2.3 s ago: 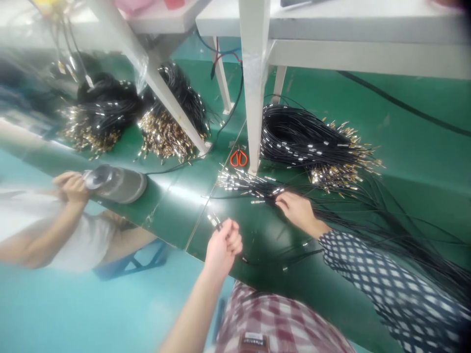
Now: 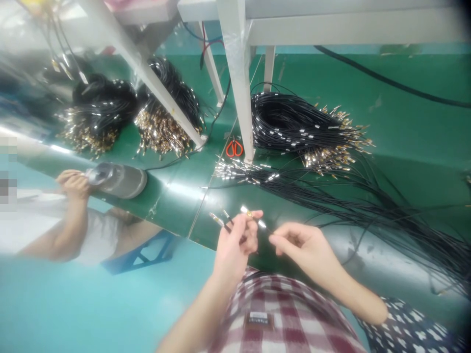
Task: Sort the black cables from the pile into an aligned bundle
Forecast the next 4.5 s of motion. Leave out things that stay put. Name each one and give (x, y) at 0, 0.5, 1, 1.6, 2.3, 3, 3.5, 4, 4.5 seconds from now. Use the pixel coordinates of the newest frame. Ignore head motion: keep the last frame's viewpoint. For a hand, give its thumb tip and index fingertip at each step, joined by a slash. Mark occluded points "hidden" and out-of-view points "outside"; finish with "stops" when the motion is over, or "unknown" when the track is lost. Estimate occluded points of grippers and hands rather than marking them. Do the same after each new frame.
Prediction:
bundle of black cables: (225, 225) (231, 221) (242, 218) (217, 213) (223, 204) (234, 218) (239, 218) (212, 210) (223, 197)
black cable with metal plugs: (268, 230) (263, 224) (255, 230) hidden hidden hidden hidden hidden hidden
black cable with metal plugs: hidden hidden hidden (275, 189) (267, 224) (270, 230) (259, 232) hidden hidden
black cable with metal plugs: hidden hidden hidden hidden hidden hidden hidden (276, 181) (272, 222)
left hand: (247, 214)/(261, 214) (260, 218)/(261, 210) (256, 212)/(270, 216) (232, 204)/(239, 209) (243, 197)/(254, 196) (262, 214)/(268, 215) (260, 213)/(270, 218) (219, 201)/(223, 225) (235, 189)/(243, 194)
right hand: (270, 238)/(277, 252) (267, 234)/(273, 247) (255, 232)/(257, 241) (275, 190)/(275, 193) (276, 236)/(279, 241) (276, 242)/(285, 258) (260, 238)/(263, 252) (275, 184)/(275, 185) (295, 242)/(296, 246)

